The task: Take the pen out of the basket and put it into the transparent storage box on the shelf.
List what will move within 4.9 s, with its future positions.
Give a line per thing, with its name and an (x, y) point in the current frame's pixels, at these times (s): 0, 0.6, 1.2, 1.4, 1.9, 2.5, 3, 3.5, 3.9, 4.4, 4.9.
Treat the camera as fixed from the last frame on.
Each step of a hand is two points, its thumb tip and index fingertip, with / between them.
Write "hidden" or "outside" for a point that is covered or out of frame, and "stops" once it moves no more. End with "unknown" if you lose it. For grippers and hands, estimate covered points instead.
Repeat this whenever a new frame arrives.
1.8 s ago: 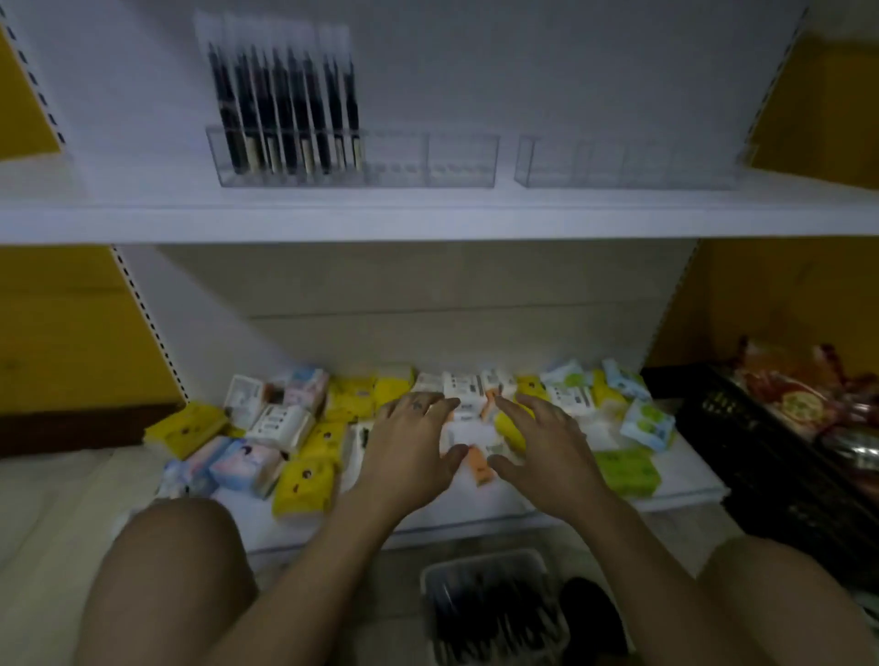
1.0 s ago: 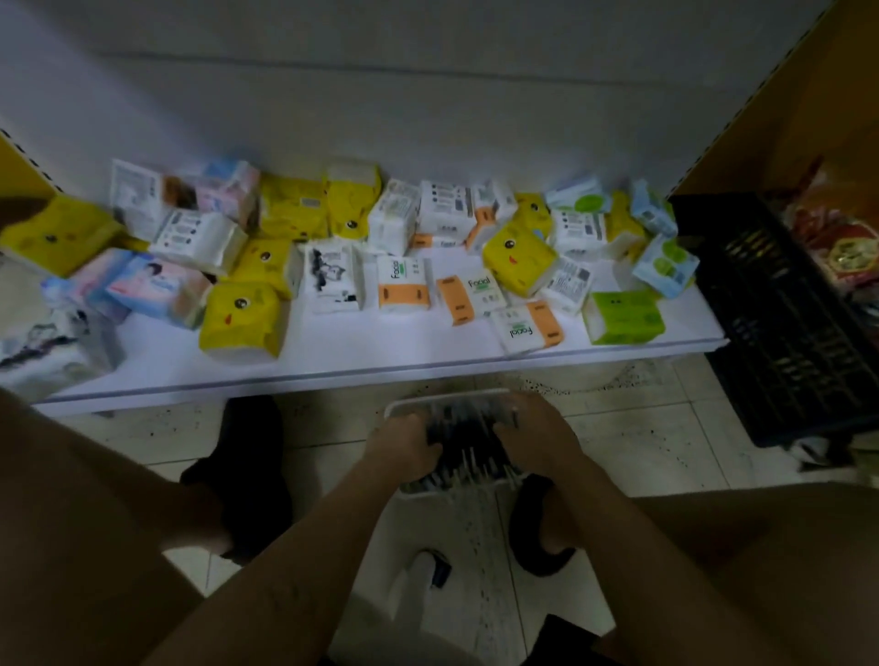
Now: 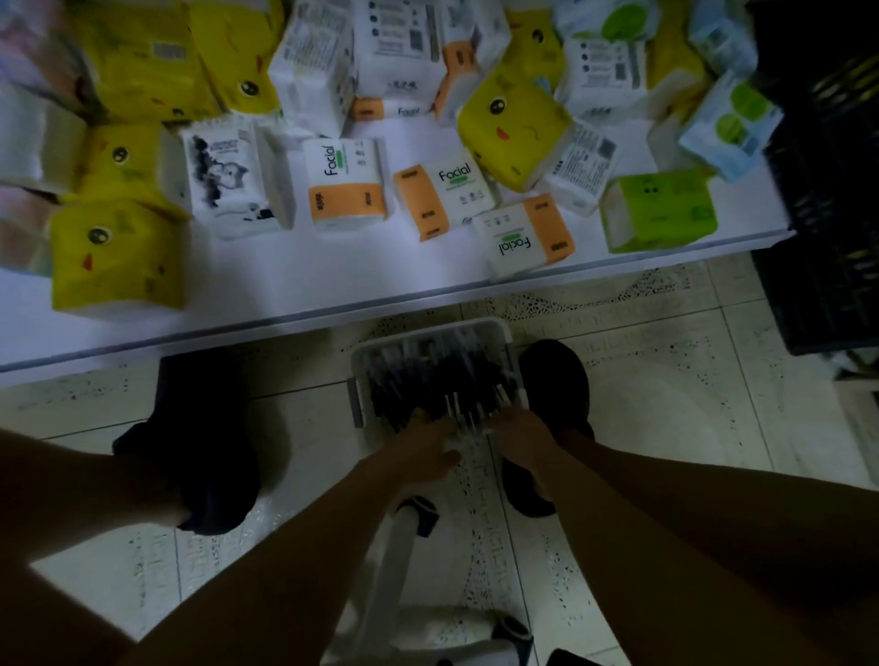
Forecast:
black pen with cream end: hidden hidden (399, 361) (372, 321) (206, 109) hidden hidden hidden hidden hidden hidden
black pen with clear cap: hidden hidden (463, 350) (436, 322) (336, 108) hidden hidden hidden hidden hidden hidden
left hand: (458, 452)/(458, 421) (439, 421)/(423, 427) (382, 381)/(405, 404) (348, 361)/(371, 377) unknown
right hand: (493, 419)/(491, 423) (497, 401)/(512, 408) (474, 396)/(448, 400) (449, 381)/(422, 374) (256, 131)/(113, 120) unknown

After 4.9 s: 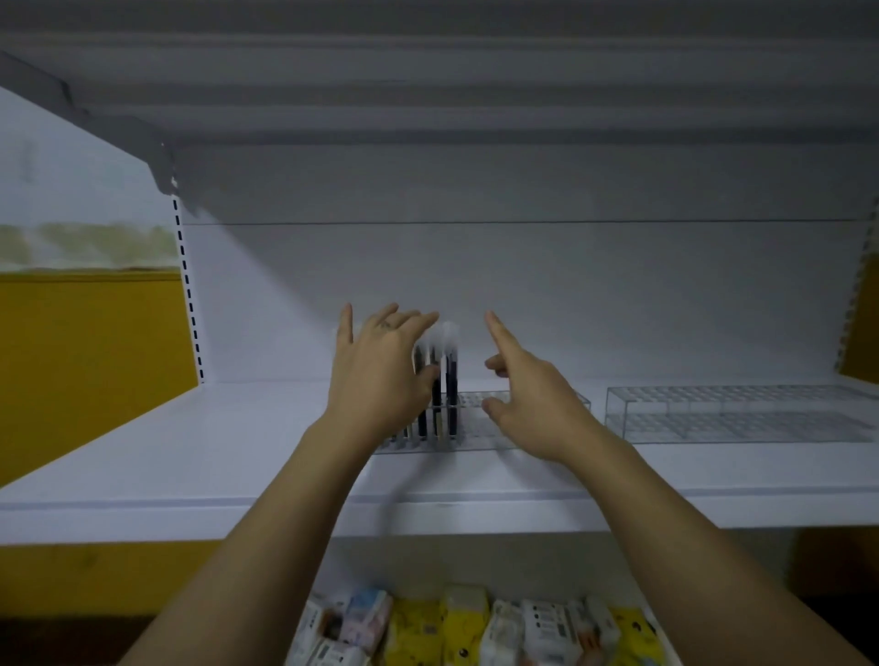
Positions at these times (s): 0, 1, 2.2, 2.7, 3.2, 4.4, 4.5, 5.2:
black pen with cream end: hidden hidden hidden hidden outside outside outside (522, 543)
black pen with clear cap: hidden hidden hidden hidden outside outside outside (605, 558)
left hand: (437, 357)/(435, 301) outside outside outside outside outside outside (538, 483)/(546, 483)
right hand: (478, 396)/(489, 302) outside outside outside outside outside outside (580, 498)/(565, 510)

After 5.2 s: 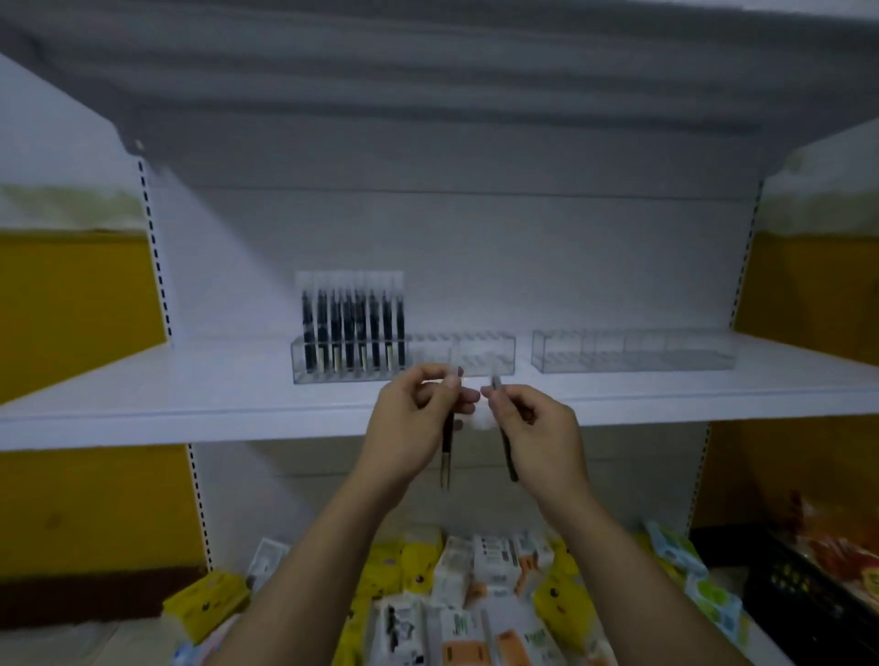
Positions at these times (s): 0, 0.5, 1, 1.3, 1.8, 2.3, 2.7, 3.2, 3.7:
black pen with cream end: (448, 428) (433, 303) (416, 278) (418, 284) (407, 286) (406, 297) (411, 294) (411, 316) (414, 311)
black pen with clear cap: (505, 428) (458, 304) (440, 279) (438, 290) (426, 314) stops
left hand: (457, 374)/(464, 377) (441, 258)/(445, 227) (426, 241)/(425, 221) (422, 247)/(420, 233) (414, 245)/(412, 237) (415, 254)/(414, 246) (412, 246)/(410, 239) (414, 278)/(414, 272) (412, 286)/(410, 251)
right hand: (490, 389)/(479, 399) (455, 276)/(464, 231) (441, 251)/(456, 223) (434, 266)/(447, 241) (433, 312)/(424, 261) (430, 319)/(427, 259) (434, 321)/(428, 260) (435, 326)/(428, 262) (432, 328)/(454, 266)

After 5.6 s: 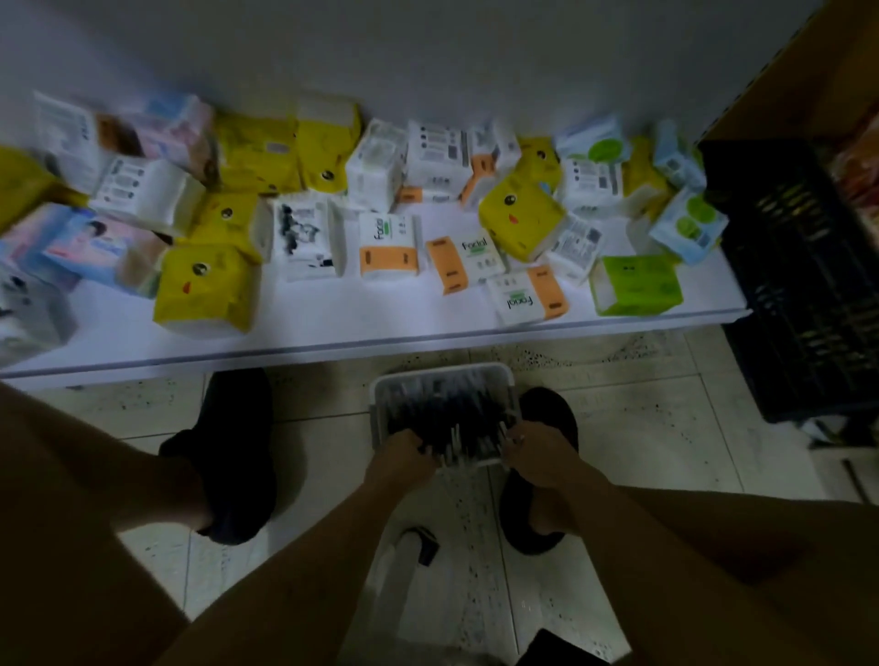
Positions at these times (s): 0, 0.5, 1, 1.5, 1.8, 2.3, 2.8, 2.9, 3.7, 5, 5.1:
black pen with cream end: hidden hidden hidden (418, 436) (418, 386) (371, 245) outside hidden hidden hidden hidden
black pen with clear cap: hidden hidden hidden (483, 438) (476, 378) (458, 259) outside hidden hidden hidden hidden
left hand: (431, 452)/(423, 466) (424, 462)/(416, 463) (423, 453)/(411, 465) (415, 466)/(427, 460) (414, 393)/(422, 414) (361, 230)/(384, 244) unknown
right hand: (506, 450)/(517, 467) (491, 458)/(482, 460) (480, 449)/(488, 464) (486, 448)/(482, 446) (486, 394)/(476, 413) (462, 244)/(428, 242) unknown

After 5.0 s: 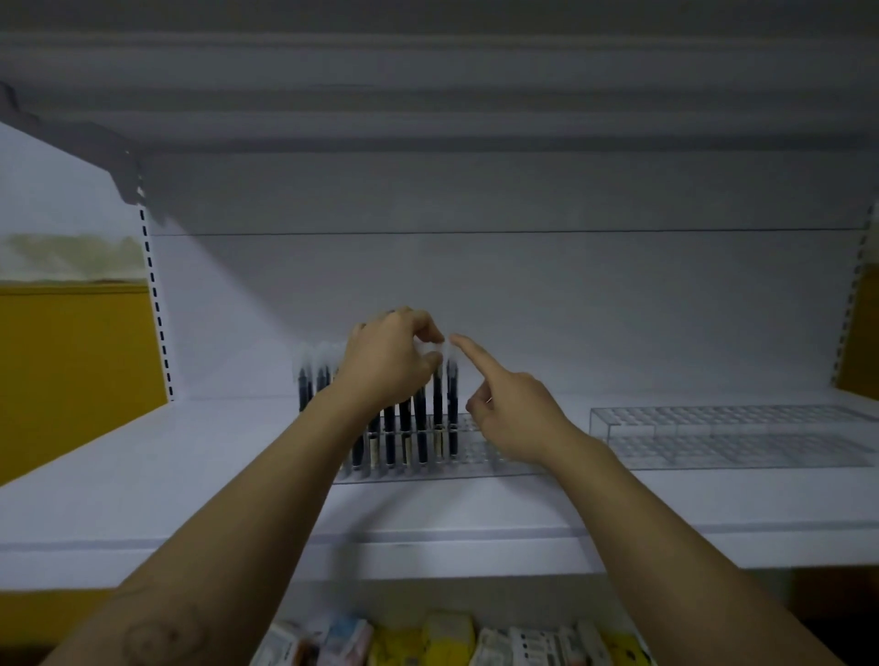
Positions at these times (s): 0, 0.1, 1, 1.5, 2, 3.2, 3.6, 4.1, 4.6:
left hand: (442, 349)/(440, 339) (443, 349)/(442, 336) (516, 586)/(513, 527) outside outside outside outside outside outside
right hand: (470, 398)/(450, 327) (470, 399)/(450, 326) (537, 570)/(543, 490) outside outside outside outside outside outside

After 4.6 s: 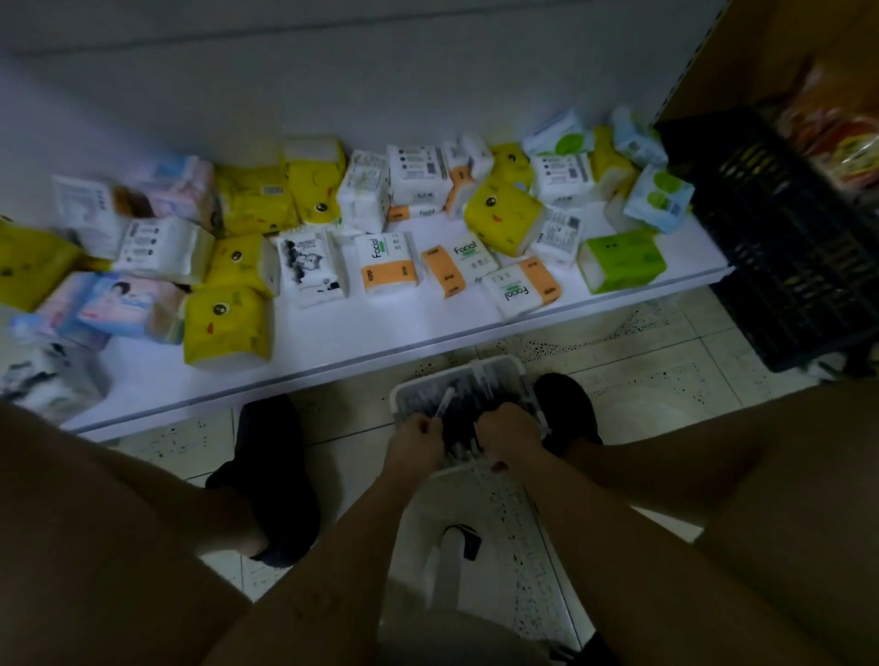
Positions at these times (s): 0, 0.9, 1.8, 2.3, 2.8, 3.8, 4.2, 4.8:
black pen with clear cap: (438, 415) (360, 186) hidden hidden hidden hidden hidden hidden
black pen with cream end: (482, 433) (434, 191) hidden hidden hidden hidden hidden hidden
left hand: (434, 421)/(442, 433) (342, 140)/(374, 150) unknown
right hand: (476, 449)/(490, 440) (408, 149)/(395, 189) unknown

